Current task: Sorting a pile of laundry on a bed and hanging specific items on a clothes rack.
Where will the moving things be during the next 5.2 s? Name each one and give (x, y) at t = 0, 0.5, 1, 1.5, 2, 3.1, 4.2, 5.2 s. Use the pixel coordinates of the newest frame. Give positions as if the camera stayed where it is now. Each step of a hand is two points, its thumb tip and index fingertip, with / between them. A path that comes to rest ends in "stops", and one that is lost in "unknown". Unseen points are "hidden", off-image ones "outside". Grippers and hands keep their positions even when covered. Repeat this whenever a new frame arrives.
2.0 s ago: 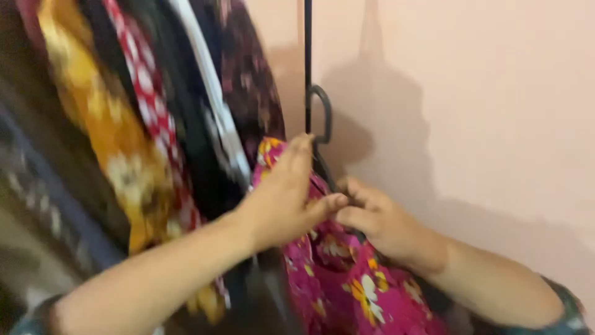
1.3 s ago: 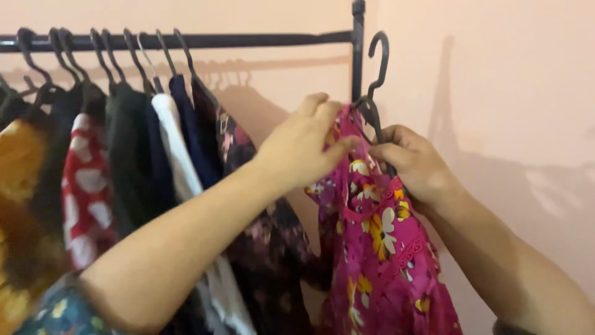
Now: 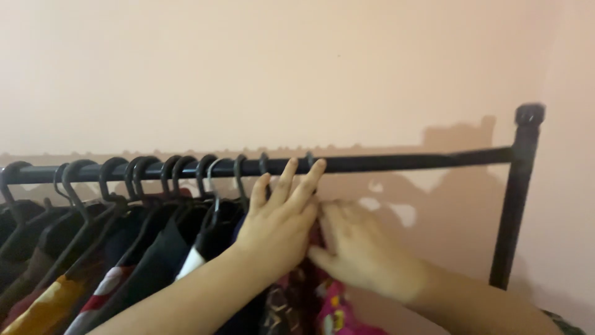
pink floral top on a hanger: (335, 307) outside outside hidden hidden hidden hidden hidden
left hand: (308, 222)/(307, 198) outside/(315, 279) unknown
right hand: (312, 249)/(322, 205) outside/(333, 278) outside unknown

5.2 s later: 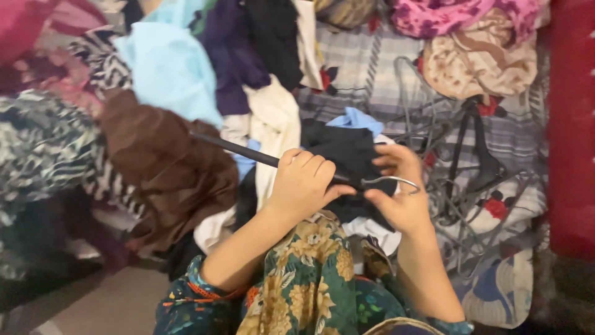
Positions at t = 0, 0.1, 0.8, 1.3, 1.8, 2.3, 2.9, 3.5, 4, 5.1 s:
black hanger with metal hook: (339, 179) (289, 210) (82, 296) (62, 176) (90, 89) (166, 91) (207, 78) (192, 119) (282, 186) (305, 158)
black and white zigzag garment: (98, 61) (98, 61) (98, 61) (98, 61) (98, 61) (120, 63) (11, 66) (113, 154) (166, 171) (186, 175)
left hand: (352, 191)/(324, 178) (325, 208)/(298, 196) (158, 248)/(135, 238) (78, 189)/(46, 166) (116, 114)/(114, 98) (155, 106)/(153, 87) (29, 23)/(18, 16) (129, 132)/(110, 83) (162, 120)/(169, 116) (165, 162)/(153, 135)
right hand: (365, 187)/(388, 152) (326, 212)/(330, 176) (206, 240)/(210, 222) (139, 177)/(149, 134) (111, 118)/(112, 101) (165, 123)/(161, 106) (176, 97)/(198, 84) (145, 181)/(174, 148) (200, 227)/(233, 229) (246, 158)/(251, 154)

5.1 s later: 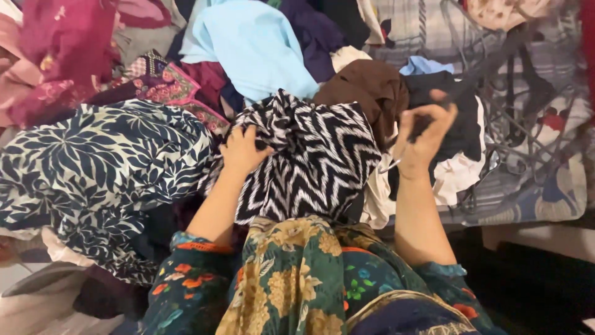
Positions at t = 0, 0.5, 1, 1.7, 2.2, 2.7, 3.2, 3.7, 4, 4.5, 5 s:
black hanger with metal hook: (437, 107) (387, 107) (388, 142) stops
black and white zigzag garment: (302, 158) (306, 165) (298, 161) (321, 161) (276, 180) (261, 202) (349, 170) (323, 54) (291, 94) (249, 156) (276, 172)
left hand: (272, 151)/(252, 128) (260, 129)/(241, 114) (259, 131)/(271, 112) (314, 183)/(300, 136) (139, 119)/(144, 119) (75, 129)/(90, 142) (274, 178)/(256, 116) (78, 78)/outside (174, 97)/(139, 83) (213, 113)/(222, 110) (222, 100)/(232, 83)
right hand: (401, 113)/(415, 105) (363, 127)/(368, 110) (314, 141)/(311, 119) (369, 112)/(377, 84) (400, 114)/(400, 121) (384, 150)/(385, 126) (363, 134)/(353, 105) outside outside (284, 134)/(282, 96) (326, 185)/(369, 116)

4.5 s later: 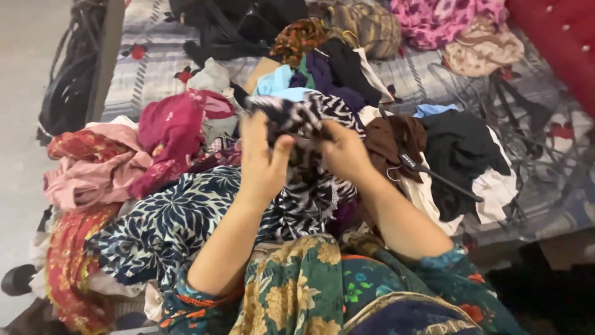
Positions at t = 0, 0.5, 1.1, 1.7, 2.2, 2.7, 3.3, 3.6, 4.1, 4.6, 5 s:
black and white zigzag garment: (302, 163) (320, 170) (329, 166) (324, 166) (331, 147) (355, 149) (343, 154) (327, 150) (323, 150) (305, 137) (337, 142)
left hand: (281, 133)/(281, 141) (276, 142)/(281, 131) (290, 139)/(289, 127) (290, 137)/(287, 115) (287, 110)/(287, 95) (357, 160)/(336, 138) (310, 149)/(299, 114) (284, 133)/(284, 103) (297, 138)/(302, 117) (274, 115)/(260, 84) (322, 122)/(290, 95)
right hand: (320, 148)/(313, 128) (355, 157)/(367, 117) (341, 149)/(335, 110) (343, 166)/(328, 123) (360, 127)/(349, 88) (362, 118)/(360, 87) (369, 115)/(360, 85) (366, 128)/(354, 92) (367, 103)/(367, 76) (347, 118)/(348, 120) (376, 71)/(358, 70)

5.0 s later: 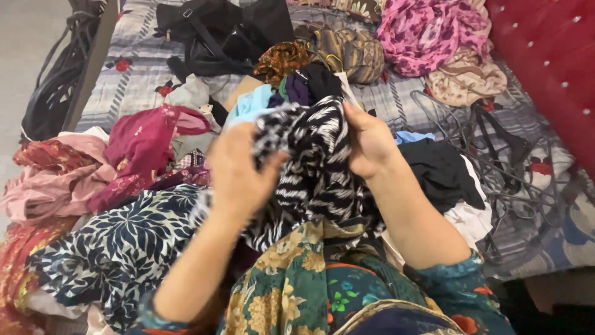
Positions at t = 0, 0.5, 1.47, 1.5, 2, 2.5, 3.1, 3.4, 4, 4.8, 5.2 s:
black hanger with metal hook: (380, 192) (380, 192) (380, 192) (380, 192) (380, 192) (380, 192) (380, 192) (380, 192) (380, 192) (380, 192) (361, 187)
black and white zigzag garment: (302, 172) (305, 167) (279, 173) (284, 178) (317, 179) (298, 176) (222, 197) (220, 185) (239, 217) (263, 188) (263, 188)
left hand: (286, 153)/(253, 124) (245, 129)/(255, 120) (188, 123)/(166, 125) (202, 125)/(171, 124) (230, 172)/(237, 162) (203, 165)/(207, 157) (213, 169)/(206, 159) (207, 155)/(202, 147) (141, 200)/(139, 191) (328, 202)/(326, 192) (320, 190)/(317, 179)
right hand: (345, 104)/(327, 102) (384, 100)/(381, 105) (343, 134)/(337, 125) (344, 133)/(339, 123) (488, 104)/(474, 98) (384, 73)/(387, 51) (262, 203)/(260, 167) (269, 203)/(265, 161) (310, 201)/(304, 190) (349, 198)/(352, 185) (364, 200)/(365, 177)

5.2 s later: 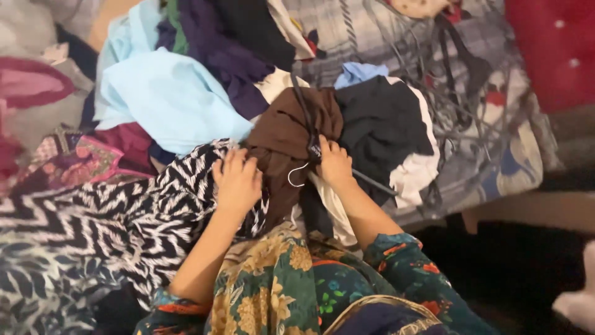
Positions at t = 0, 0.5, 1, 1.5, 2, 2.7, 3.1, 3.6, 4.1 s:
black hanger with metal hook: (316, 151) (303, 135) (213, 228) (186, 229) (174, 247) (28, 321) outside outside outside
black and white zigzag garment: (149, 214) (160, 228) (163, 252) (154, 265) outside outside outside outside outside
left hand: (259, 174)/(253, 159) (145, 211)/(113, 200) (109, 221)/(106, 215) (138, 206)/(123, 196) (120, 275)/(107, 271) (60, 305)/outside outside outside outside
right hand: (319, 167)/(323, 135) (296, 147)/(305, 125) (209, 238)/(214, 209) (189, 240)/(191, 219) (195, 239)/(195, 216) (173, 256)/(184, 251) (194, 222)/(182, 205) (222, 245)/(167, 225) (199, 241)/(175, 228)

